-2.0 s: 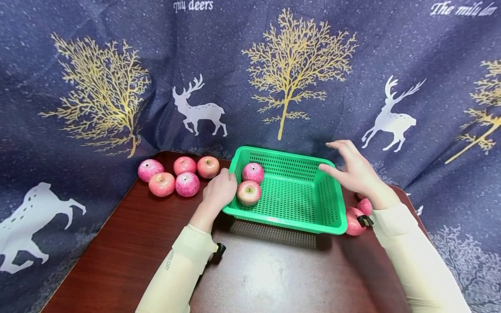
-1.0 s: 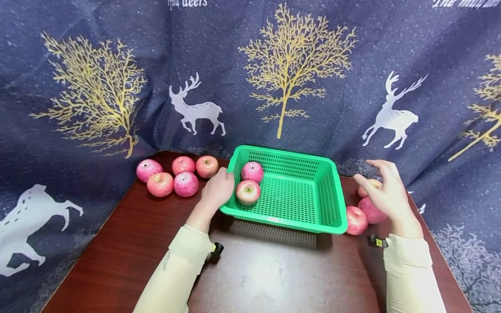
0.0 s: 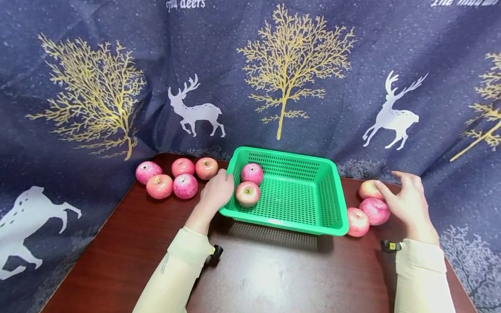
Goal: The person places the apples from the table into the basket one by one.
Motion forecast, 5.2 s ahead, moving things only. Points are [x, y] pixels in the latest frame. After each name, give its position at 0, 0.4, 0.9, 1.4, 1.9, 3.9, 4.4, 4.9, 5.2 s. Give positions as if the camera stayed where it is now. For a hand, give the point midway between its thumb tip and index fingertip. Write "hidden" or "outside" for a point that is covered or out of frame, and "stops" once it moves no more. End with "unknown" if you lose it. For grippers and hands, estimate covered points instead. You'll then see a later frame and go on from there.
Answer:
pink-red streaked apple: [374, 211] [374, 211] [374, 211] [374, 211] [372, 212] [390, 216] [398, 214] [404, 207] [403, 203]
right hand: [387, 177] [389, 180] [379, 183] [378, 185] [375, 193] [383, 215] [390, 213] [398, 203] [404, 196]

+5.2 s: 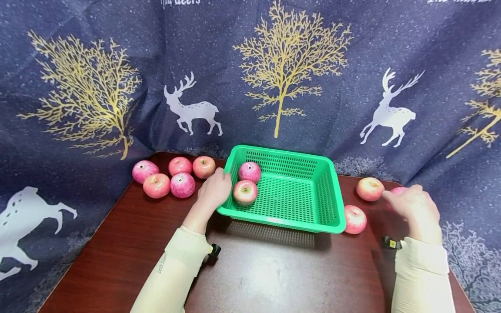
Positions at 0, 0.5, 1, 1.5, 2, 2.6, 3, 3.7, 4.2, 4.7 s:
pink-red streaked apple: [400, 200] [395, 194] [387, 187] [375, 183] [361, 176] [338, 160] [326, 153] [297, 157] [284, 162] [279, 167]
right hand: [401, 193] [395, 187] [385, 183] [372, 176] [356, 168] [332, 153] [319, 148] [290, 155] [276, 163] [271, 170]

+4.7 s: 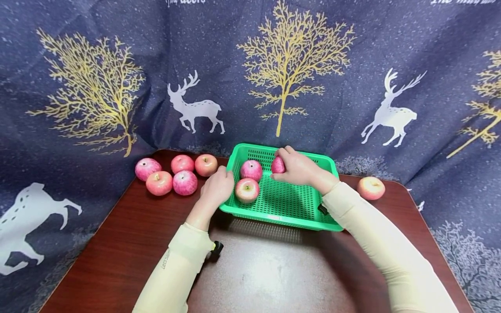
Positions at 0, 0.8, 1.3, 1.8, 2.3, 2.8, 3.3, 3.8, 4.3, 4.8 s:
pink-red streaked apple: [281, 166] [277, 171] [276, 172] stops
right hand: [273, 168] [271, 173] [269, 172] [267, 174] [264, 176] [263, 176] [264, 174] [264, 175] [262, 174] [266, 166]

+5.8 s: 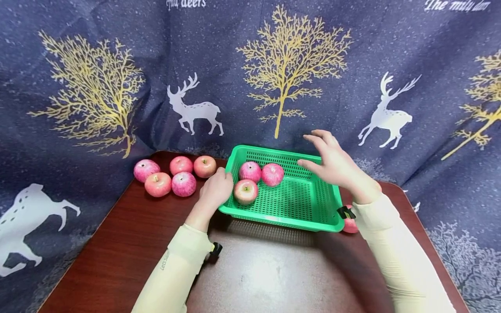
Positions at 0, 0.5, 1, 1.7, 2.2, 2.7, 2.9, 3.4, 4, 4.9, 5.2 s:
right hand: [302, 149] [326, 153] [343, 165] [355, 178] [361, 180] [362, 178] [363, 175] [362, 171] [357, 172] [355, 183] [355, 185]

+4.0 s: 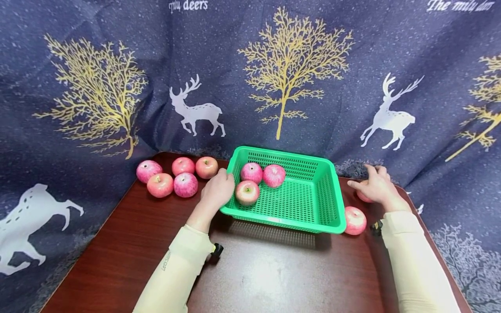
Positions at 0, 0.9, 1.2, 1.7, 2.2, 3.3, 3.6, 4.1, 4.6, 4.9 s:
yellow-red apple: [367, 192] hidden hidden hidden hidden [372, 190] [376, 190] [377, 188] [375, 180] [366, 176]
right hand: [359, 173] [357, 185] [357, 187] [358, 186] [358, 187] [364, 187] [369, 185] [372, 178] [369, 169] [359, 165]

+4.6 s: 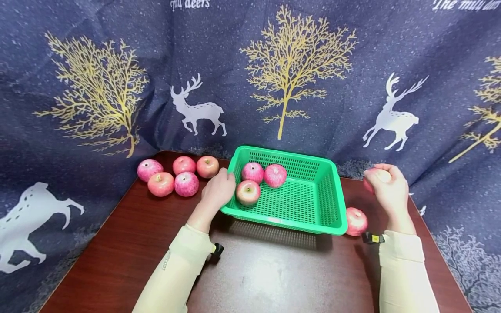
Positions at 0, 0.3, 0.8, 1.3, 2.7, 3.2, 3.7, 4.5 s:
yellow-red apple: [377, 181] [368, 177] [351, 177] [341, 178] [294, 177] [278, 185] [272, 187] [267, 194]
right hand: [371, 170] [361, 166] [342, 167] [331, 170] [282, 180] [269, 190] [266, 192] [260, 198]

